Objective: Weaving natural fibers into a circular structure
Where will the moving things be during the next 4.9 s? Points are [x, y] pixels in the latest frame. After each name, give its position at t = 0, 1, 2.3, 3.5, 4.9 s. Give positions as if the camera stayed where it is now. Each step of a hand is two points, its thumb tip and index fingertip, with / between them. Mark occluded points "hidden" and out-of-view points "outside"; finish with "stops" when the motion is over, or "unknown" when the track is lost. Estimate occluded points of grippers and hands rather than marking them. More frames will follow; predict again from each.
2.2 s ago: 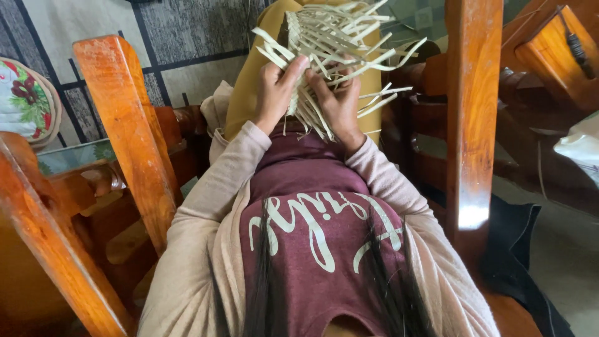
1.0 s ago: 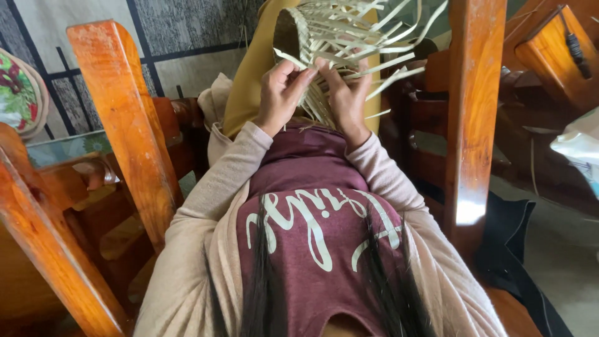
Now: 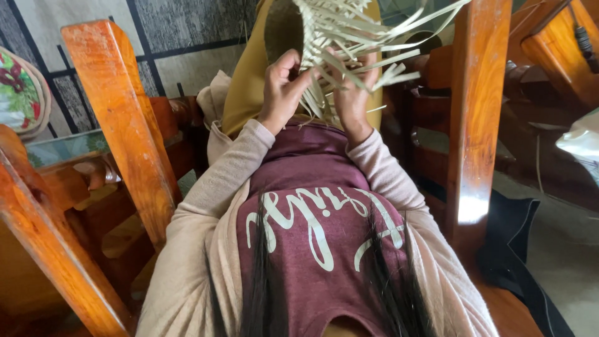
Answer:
partly woven palm-strip basket: [314, 39] [308, 45] [309, 30] [300, 40] [318, 35]
left hand: [320, 70]/[309, 76] [316, 76]/[310, 76] [287, 56]/[292, 66] [299, 82]/[299, 58] [307, 74]/[308, 63]
right hand: [329, 53]/[348, 38] [320, 61]/[324, 56] [315, 41]/[342, 26] [305, 50]/[316, 36] [325, 58]/[354, 35]

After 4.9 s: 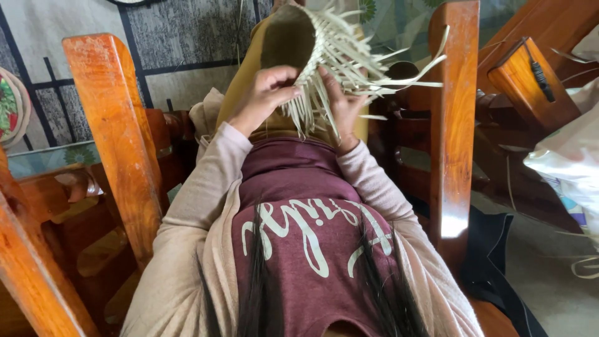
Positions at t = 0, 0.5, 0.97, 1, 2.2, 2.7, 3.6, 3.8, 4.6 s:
partly woven palm-strip basket: [314, 54] [303, 51] stops
left hand: [303, 87]/[304, 78] [303, 79]/[297, 86] [303, 79]/[294, 91] [304, 80]/[294, 91] [308, 82]/[297, 95] [309, 87]/[300, 94] [307, 85]/[291, 94] [309, 85]/[299, 93] [306, 82]/[296, 88]
right hand: [319, 75]/[346, 56] [315, 72]/[340, 54] [312, 85]/[316, 66] [313, 84]/[316, 67] [324, 71]/[340, 57] [315, 74]/[330, 61] [314, 79]/[319, 70] [316, 73]/[318, 77] [309, 81]/[322, 64]

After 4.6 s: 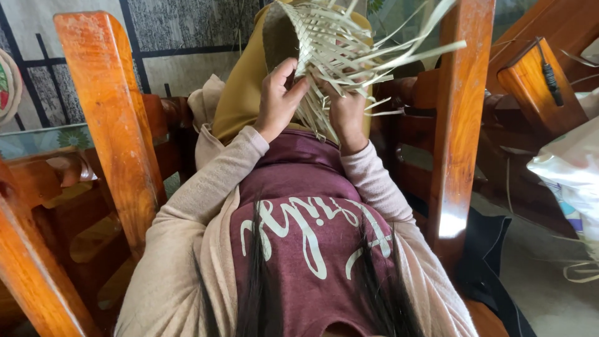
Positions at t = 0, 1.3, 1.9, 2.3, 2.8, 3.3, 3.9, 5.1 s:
partly woven palm-strip basket: [311, 49] [313, 54] [368, 10] [320, 52] [322, 49] [322, 47] [334, 57] [347, 17]
left hand: [311, 77]/[300, 82] [314, 73]/[309, 85] [354, 48]/[333, 54] [317, 78]/[308, 88] [314, 80]/[319, 66] [315, 80]/[317, 75] [319, 41]/outside [336, 2]/outside
right hand: [314, 76]/[328, 58] [323, 69]/[326, 60] [363, 61]/[388, 58] [345, 74]/[369, 62] [333, 76]/[351, 68] [332, 76]/[348, 71] [328, 83]/[334, 85] [349, 64]/[375, 53]

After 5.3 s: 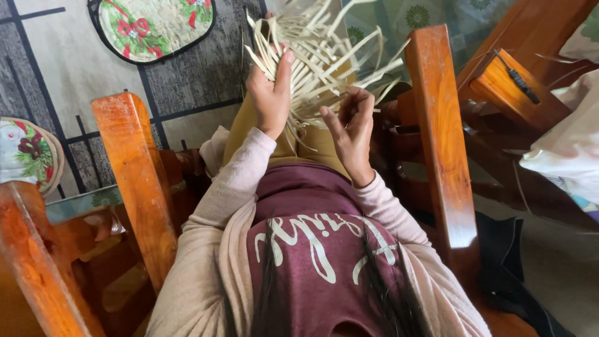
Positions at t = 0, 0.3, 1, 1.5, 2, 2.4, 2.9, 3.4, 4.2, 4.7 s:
partly woven palm-strip basket: [301, 62] [301, 58] [310, 103] [308, 108] [298, 105] [301, 96] [299, 98] [301, 99] stops
left hand: [289, 57]/[284, 46] [284, 53]/[278, 42] [312, 94]/[306, 73] [309, 71]/[305, 68] [280, 51]/[281, 43] [283, 116]/[290, 105] [294, 113]/[293, 117] [293, 116]/[285, 123] [302, 116]/[301, 118] [301, 117]/[298, 122]
right hand: [322, 108]/[347, 93] [306, 114]/[314, 95] [300, 124]/[328, 90] [296, 128]/[319, 100] [295, 119]/[326, 92] [300, 108]/[315, 103] [296, 115]/[307, 120] [302, 115]/[314, 118] [303, 112]/[311, 115] [305, 110]/[320, 120]

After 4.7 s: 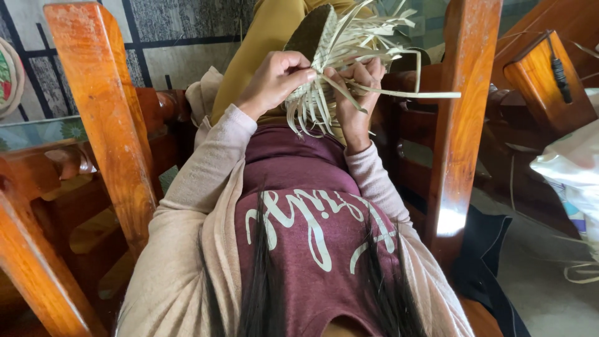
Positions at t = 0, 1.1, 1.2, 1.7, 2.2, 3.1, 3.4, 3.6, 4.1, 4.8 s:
partly woven palm-strip basket: [328, 54] [325, 55] [325, 56] [326, 58] [322, 56] [323, 60] [326, 57] [326, 57] [323, 60] [328, 67]
left hand: [317, 75]/[312, 81] [319, 73]/[310, 86] [317, 75]/[305, 89] [319, 79]/[313, 90] [314, 65]/[299, 83] [324, 74]/[309, 89] [322, 72]/[312, 85] [320, 70]/[311, 85] [320, 71]/[310, 88] [325, 72]/[309, 91]
right hand: [326, 68]/[341, 84] [315, 80]/[330, 71] [315, 82]/[345, 59] [325, 80]/[330, 81] [323, 80]/[371, 61] [330, 76]/[343, 61] [333, 73]/[346, 62] [333, 79]/[345, 64] [325, 82]/[377, 66] [336, 76]/[361, 64]

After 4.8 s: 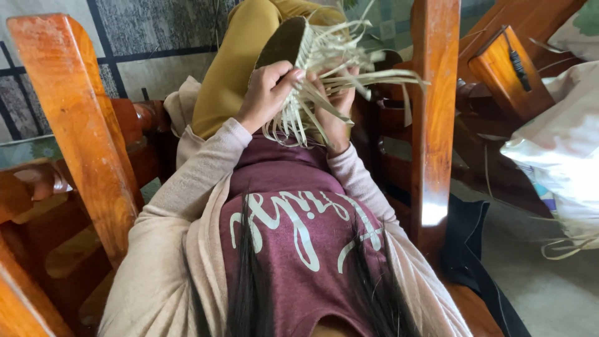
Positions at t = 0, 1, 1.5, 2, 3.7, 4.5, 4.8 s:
partly woven palm-strip basket: [304, 66] [299, 60] [304, 58] [308, 62] [300, 51] stops
left hand: [302, 71]/[288, 90] [311, 75]/[293, 90] [310, 73]/[302, 83] [308, 79]/[301, 92] [300, 63]/[290, 86] [299, 74]/[282, 91] [301, 91]/[292, 85]
right hand: [313, 74]/[336, 61] [319, 70]/[324, 67] [308, 68]/[319, 67] [317, 71]/[331, 61] [340, 88]/[321, 69] [347, 79]/[346, 64] [322, 82]/[352, 67]

